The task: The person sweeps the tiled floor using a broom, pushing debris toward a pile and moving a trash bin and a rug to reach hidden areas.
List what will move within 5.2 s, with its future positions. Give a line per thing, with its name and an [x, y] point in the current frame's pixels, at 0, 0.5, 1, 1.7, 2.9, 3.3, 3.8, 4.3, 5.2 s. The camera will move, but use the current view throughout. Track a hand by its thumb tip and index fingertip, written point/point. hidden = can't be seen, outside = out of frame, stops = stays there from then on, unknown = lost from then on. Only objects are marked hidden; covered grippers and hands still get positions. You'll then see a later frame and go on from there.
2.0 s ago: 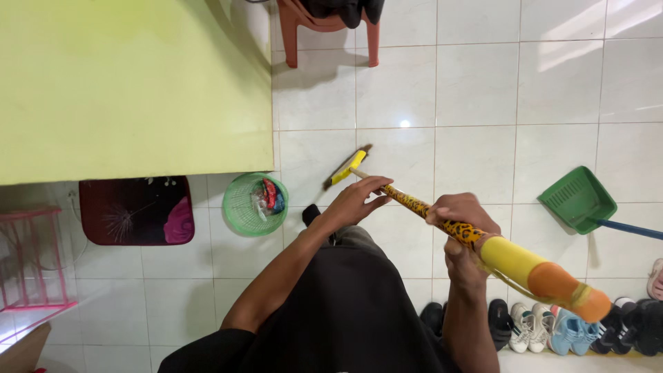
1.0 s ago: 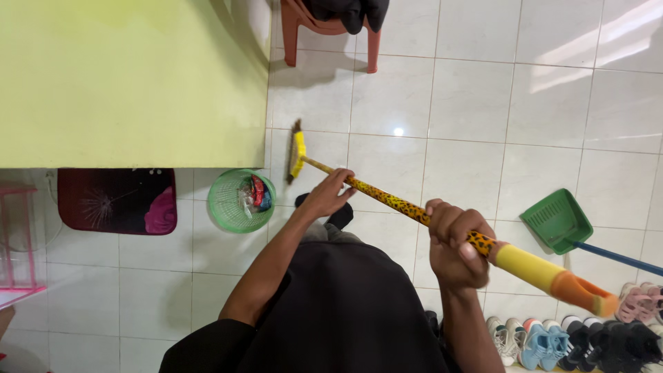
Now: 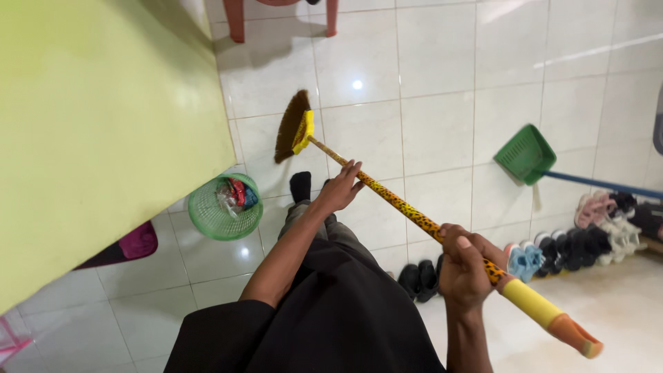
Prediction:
broom with leopard-print handle: [394, 200] [426, 220] [458, 238] [436, 264] [509, 303] [461, 253] [444, 238] [428, 281] [401, 312]
left hand: [362, 183]/[358, 162] [395, 197]/[397, 175] [419, 208]/[420, 190] [386, 225]/[380, 201] [430, 210]/[432, 187] [486, 259]/[516, 230] [511, 326]/[557, 304] outside outside
right hand: [462, 241]/[469, 266] [491, 271]/[492, 299] [555, 309]/[543, 333] [522, 324]/[517, 347] [524, 308]/[544, 288] [446, 251]/[464, 243] [421, 238]/[435, 224] [408, 252]/[402, 236] [375, 254]/[378, 249]

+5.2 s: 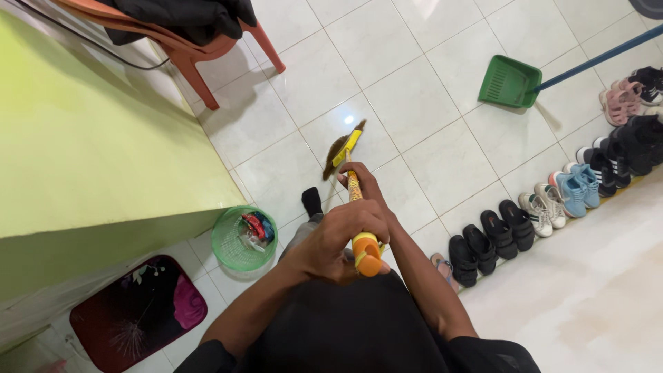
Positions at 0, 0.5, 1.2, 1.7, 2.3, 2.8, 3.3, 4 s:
broom with leopard-print handle: [354, 188] [369, 196] [373, 196] [364, 199] [384, 231] [414, 259] [416, 266] [413, 237]
left hand: [392, 270]/[380, 241] [412, 278]/[403, 252] [416, 277]/[407, 248] [408, 288]/[404, 263] [360, 322]/[352, 283] [402, 298]/[391, 295] [418, 316]/[378, 293] [416, 247]/[398, 225]
right hand: [341, 178]/[341, 171] [352, 185]/[353, 180] [353, 182]/[355, 178] [346, 185]/[348, 180] [366, 217]/[378, 219] [386, 237]/[398, 252] [382, 243]/[396, 261] [398, 226]/[404, 241]

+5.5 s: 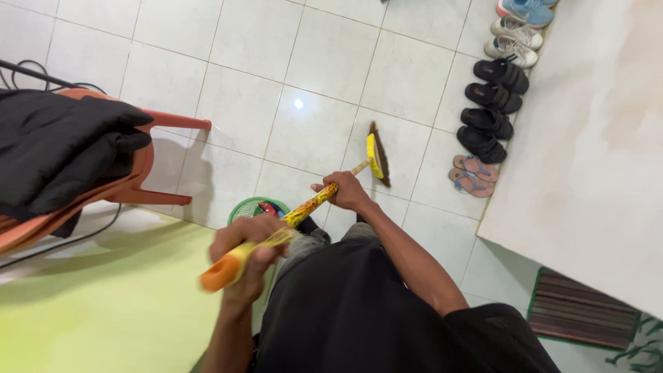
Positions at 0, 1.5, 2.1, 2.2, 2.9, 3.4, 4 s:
broom with leopard-print handle: [314, 203] [285, 268] [320, 281] [344, 275] [351, 266] [288, 287] [310, 304]
left hand: [267, 247]/[264, 249] outside/[237, 352] outside/[244, 354] [230, 369]/[285, 333] [292, 357]/[317, 337] outside outside
right hand: [312, 188]/[332, 192] [294, 231]/[311, 233] [327, 243]/[351, 249] [351, 240]/[373, 247] [346, 238]/[361, 240] [294, 243]/[313, 244] [326, 265]/[348, 268]

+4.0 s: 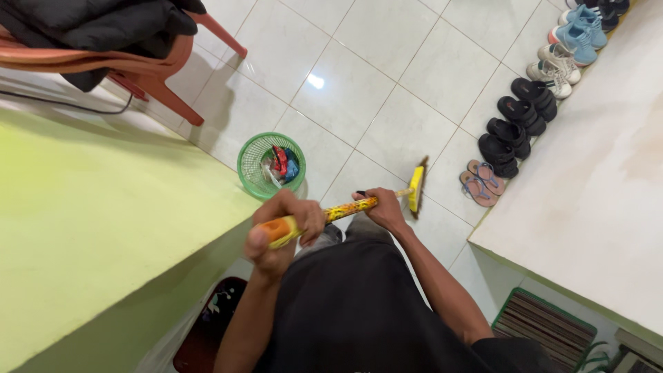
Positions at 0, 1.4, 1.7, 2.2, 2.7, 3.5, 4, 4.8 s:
broom with leopard-print handle: [347, 209] [363, 204] [356, 214] [414, 227] [420, 245] [404, 232] [370, 257] [305, 315]
left hand: [251, 230]/[293, 228] [354, 279]/[344, 239] [360, 312]/[334, 286] [256, 332]/[255, 320] [304, 287]/[304, 279] [360, 245]/[349, 234] [332, 264]/[324, 260] [292, 300]/[276, 295]
right hand: [352, 196]/[371, 207] [352, 187]/[365, 185] [353, 204]/[363, 197] [380, 231]/[387, 226] [400, 244]/[406, 240] [390, 254]/[377, 260] [408, 268]/[414, 273] [319, 360]/[339, 360]

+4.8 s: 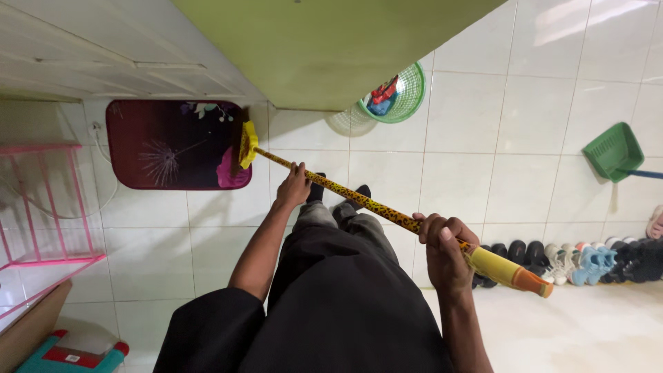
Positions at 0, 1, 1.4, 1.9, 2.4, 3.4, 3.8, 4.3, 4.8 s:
broom with leopard-print handle: [357, 198] [428, 227] [425, 228] [382, 222] [384, 246] [400, 244] [437, 257] [422, 242] [321, 204]
left hand: [311, 179]/[302, 162] [378, 203]/[373, 186] [366, 204]/[357, 189] [341, 208]/[332, 184] [352, 227]/[349, 199] [349, 206]/[350, 193] [383, 219]/[383, 208] [360, 207]/[356, 199] [284, 184]/[277, 172]
right hand: [442, 232]/[444, 249] [564, 288]/[555, 314] [578, 283]/[556, 304] [487, 267]/[471, 296] [479, 317]/[457, 340] [506, 341]/[514, 357] [551, 351]/[551, 369] [589, 347]/[578, 357] [419, 269]/[435, 277]

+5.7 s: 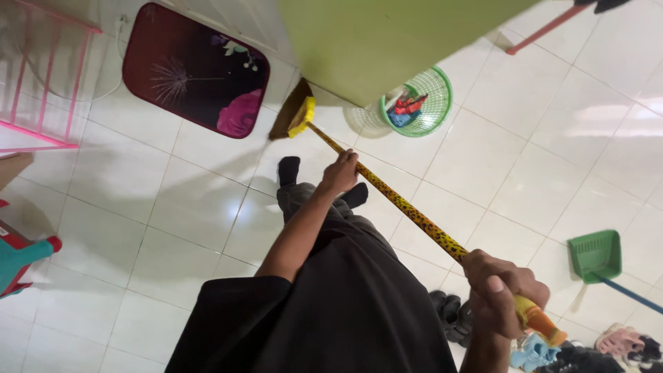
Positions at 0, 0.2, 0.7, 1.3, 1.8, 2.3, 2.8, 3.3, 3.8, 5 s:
broom with leopard-print handle: [388, 193] [405, 207] [415, 223] [352, 217] [372, 224] [357, 226] [344, 208] [390, 244] [413, 261] [433, 280]
left hand: [356, 172]/[354, 155] [372, 184]/[370, 168] [364, 190]/[361, 178] [324, 190]/[320, 179] [349, 198]/[348, 187] [319, 186]/[319, 175] [318, 180]/[322, 163] [353, 209]/[361, 193] [372, 217]/[370, 201] [386, 227]/[389, 212]
right hand: [495, 286]/[499, 301] [535, 308]/[534, 326] [576, 339]/[566, 350] [428, 303]/[439, 319] [470, 353]/[469, 364] [453, 358]/outside [413, 319]/[416, 335] [481, 369]/outside outside outside

